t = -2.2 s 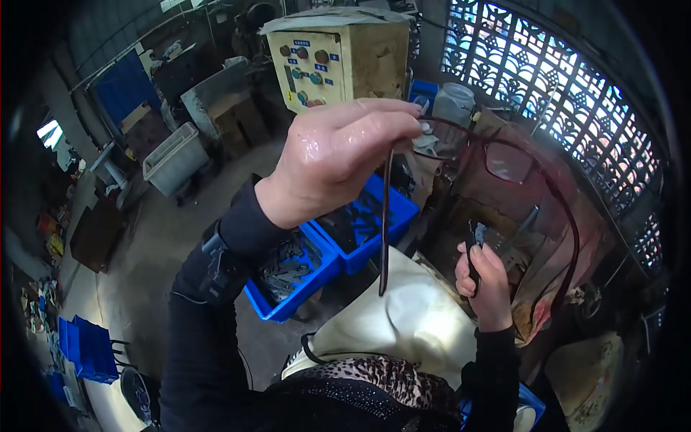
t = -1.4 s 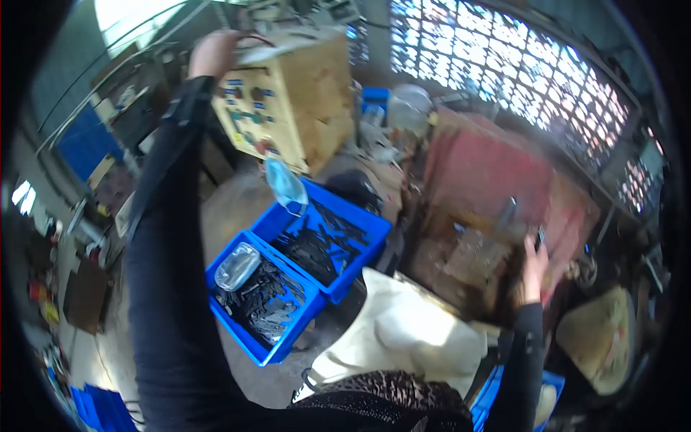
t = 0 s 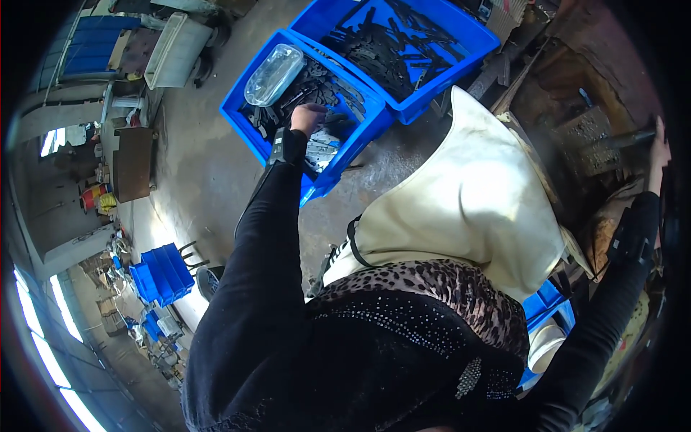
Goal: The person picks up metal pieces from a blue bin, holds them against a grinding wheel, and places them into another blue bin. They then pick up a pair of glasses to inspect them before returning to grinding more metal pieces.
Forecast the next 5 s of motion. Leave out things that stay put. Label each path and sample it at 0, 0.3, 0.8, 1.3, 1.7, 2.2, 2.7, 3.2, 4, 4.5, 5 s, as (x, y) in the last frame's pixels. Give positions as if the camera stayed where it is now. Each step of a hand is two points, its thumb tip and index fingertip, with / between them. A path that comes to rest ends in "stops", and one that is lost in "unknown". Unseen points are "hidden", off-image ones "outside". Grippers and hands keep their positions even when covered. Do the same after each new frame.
bunch of black metal strips: hidden hidden hidden (638, 183) (565, 230) (536, 240) (597, 231) (599, 219) (576, 229) (535, 244) (533, 248)
rusty hinged clamp with lever handle: (596, 144) (596, 144) (596, 151) (592, 157) (582, 176) (577, 187) (581, 190) (581, 190) (581, 190) (582, 190) (581, 184)
thin black metal strip: hidden hidden (316, 98) (309, 100) (587, 97) (565, 118) (562, 114) (578, 121) (581, 124) (568, 150) (576, 155)
thin black metal strip: hidden hidden hidden (606, 141) (598, 166) (569, 147) (567, 153) hidden hidden hidden hidden
left hand: (325, 115)/(325, 111) (355, 124)/(355, 119) (331, 108)/(328, 105) (303, 122)/(308, 123) (553, 102)/(569, 106) (549, 123)/(546, 122) (543, 123)/(537, 124) (553, 124)/(549, 123) (562, 118)/(577, 120) (553, 132)/(563, 141) (557, 130)/(567, 138)

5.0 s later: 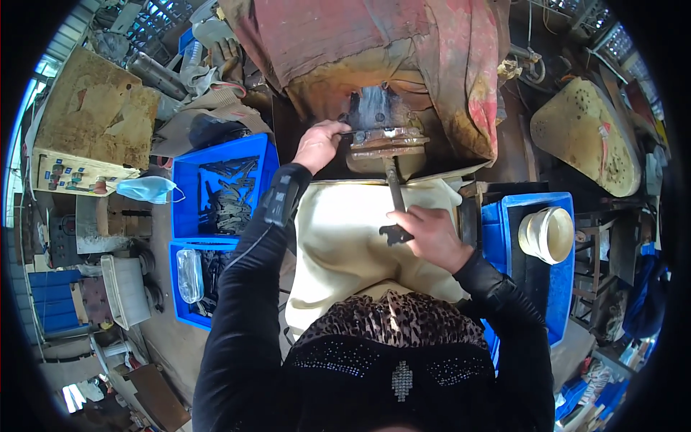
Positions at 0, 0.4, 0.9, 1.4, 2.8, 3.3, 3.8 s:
bunch of black metal strips: (396, 233) (391, 42) (374, 10) (421, 63) (430, 123) (416, 134) (415, 133)
rusty hinged clamp with lever handle: (388, 145) (383, 110) (379, 105) stops
thin black metal strip: hidden hidden hidden hidden hidden (227, 184) (326, 119)
left hand: (342, 138)/(353, 132) (329, 143)/(331, 140) (330, 151)/(332, 151) (334, 159)/(332, 163) (266, 192)/(263, 195) (228, 182)/(226, 176) (314, 146)/(325, 134)
right hand: (402, 231)/(392, 216) (372, 53)/(378, 47) (360, 25)/(364, 27) (404, 70)/(411, 79) (427, 132)/(432, 130) (412, 139)/(424, 143) (408, 143)/(417, 144)

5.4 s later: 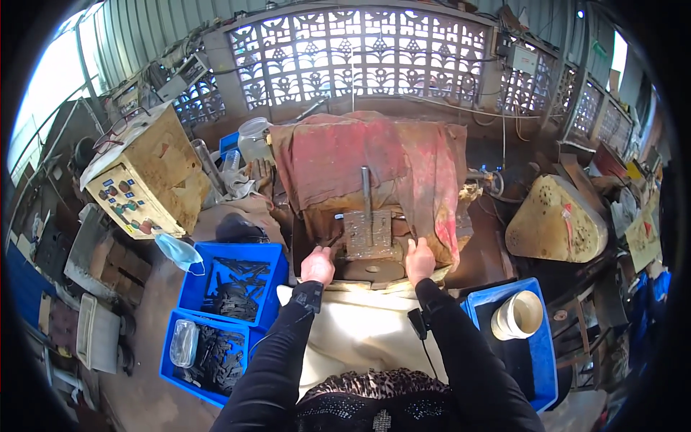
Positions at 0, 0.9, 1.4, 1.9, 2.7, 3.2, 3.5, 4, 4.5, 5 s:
bunch of black metal strips: (415, 235) (416, 236) (418, 235) (416, 235) (378, 154) (367, 155) (370, 153) (366, 155) (383, 233) (382, 306)
rusty hinged clamp with lever handle: (368, 232) (368, 232) (368, 232) (368, 232) (368, 232) (368, 235) (369, 229) (367, 233) (366, 244) (374, 259)
thin black metal strip: hidden hidden hidden hidden hidden hidden hidden hidden (350, 231) (361, 247)
thin black metal strip: (334, 240) (332, 240) (332, 241) (332, 242) (333, 242) (334, 247) (333, 239) (332, 241) (325, 227) (338, 234)
left hand: (327, 257)/(328, 255) (328, 258)/(329, 257) (328, 259)/(329, 257) (328, 259)/(329, 259) (329, 258)/(331, 258) (329, 263)/(331, 262) (329, 258)/(330, 256) (328, 260)/(329, 259) (320, 255)/(326, 241) (328, 255)/(338, 243)
right hand: (411, 240)/(417, 247) (412, 239)/(420, 246) (413, 241)/(421, 248) (412, 242)/(420, 248) (372, 159)/(380, 155) (360, 161)/(369, 160) (361, 161)/(368, 161) (359, 163)/(366, 163) (373, 239)/(374, 237) (383, 310)/(380, 296)

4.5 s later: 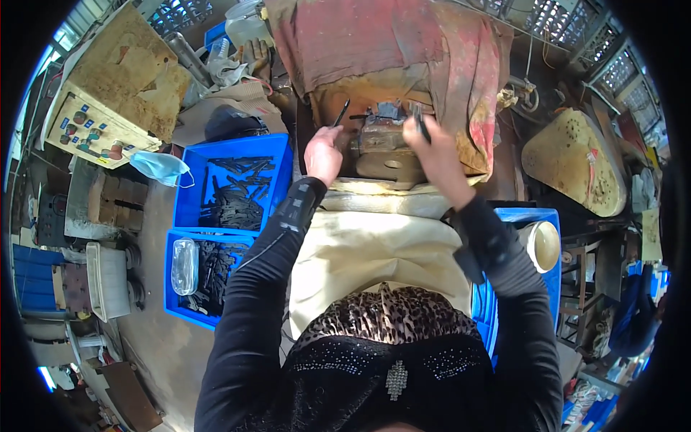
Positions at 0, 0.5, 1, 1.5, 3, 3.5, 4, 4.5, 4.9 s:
bunch of black metal strips: (421, 125) (410, 214) (405, 104) (389, 36) (398, 42) (401, 190) (395, 234) stops
rusty hinged clamp with lever handle: (389, 136) (398, 154) (384, 133) (391, 121) (394, 123) (402, 142) (400, 157) stops
thin black metal strip: (378, 118) (389, 139) (376, 111) hidden hidden (388, 125) (386, 140) (390, 141) (377, 145)
thin black metal strip: (341, 113) (356, 122) (338, 120) (352, 124) (346, 126) (344, 122) (344, 124) (353, 127) (355, 134)
left hand: (333, 146)/(342, 130) (344, 146)/(356, 133) (334, 153)/(341, 133) (339, 153)/(347, 134) (338, 152)/(344, 135) (335, 157)/(342, 136) (334, 156)/(342, 137) (345, 150)/(350, 141) (352, 150)/(347, 151)
right hand: (408, 131)/(408, 129) (411, 220)/(409, 203) (400, 109)/(406, 103) (385, 42)/(396, 46) (390, 47)/(398, 52) (407, 197)/(406, 176) (402, 230)/(400, 215) stops

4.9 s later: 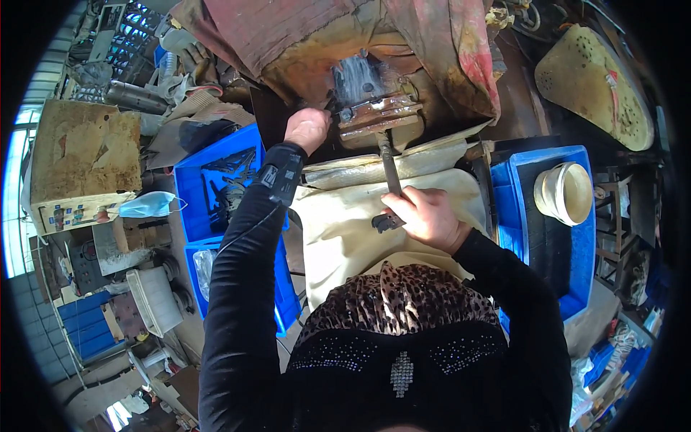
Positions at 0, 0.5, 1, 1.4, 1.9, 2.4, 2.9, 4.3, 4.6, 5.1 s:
bunch of black metal strips: (388, 222) (389, 208) (474, 126) (468, 122) (457, 109) (456, 104) (456, 102) (417, 139) (394, 203) (392, 214)
thin black metal strip: (355, 106) (348, 99) (375, 136) (384, 142) (378, 144) (377, 148) (381, 154) hidden hidden hidden
thin black metal strip: (327, 102) (322, 99) (328, 128) (332, 143) (337, 155) (336, 159) (338, 164) (344, 92) (366, 101) (364, 104)
left hand: (328, 120)/(324, 122) (326, 126)/(323, 132) (333, 171)/(324, 174) (335, 187)/(330, 195) (340, 197)/(334, 204) (346, 206)/(338, 211) (347, 213)/(340, 215) (323, 112)/(334, 97) (334, 113)/(350, 103) (329, 118)/(343, 106)
right hand: (394, 212)/(387, 200) (393, 211)/(388, 195) (439, 139)/(430, 117) (432, 138)/(423, 116) (417, 128)/(410, 108) (420, 117)/(411, 106) (416, 119)/(411, 110) (414, 151)/(402, 152) (396, 213)/(390, 192) (404, 212)/(392, 197)

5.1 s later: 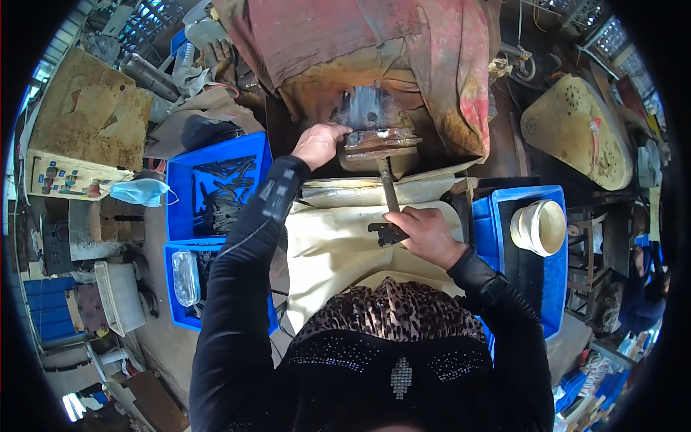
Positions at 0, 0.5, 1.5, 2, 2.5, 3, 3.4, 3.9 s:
bunch of black metal strips: (388, 232) (379, 20) (424, 92) (426, 105) (431, 106) (427, 104) (423, 103) (420, 102)
rusty hinged clamp with lever handle: (383, 146) (368, 108) stops
left hand: (334, 139)/(349, 129) (318, 143)/(320, 131) (331, 140)/(331, 138) (231, 223)/(229, 214) (247, 262)/(245, 256) (254, 246)/(251, 241) (232, 263)/(227, 261) (239, 279)/(236, 270)
right hand: (398, 232)/(390, 216) (359, 34)/(363, 35) (412, 95)/(422, 106) (416, 115)/(422, 120) (414, 112)/(423, 118) (418, 118)/(428, 97) (416, 113)/(422, 104) (415, 110)/(422, 101)

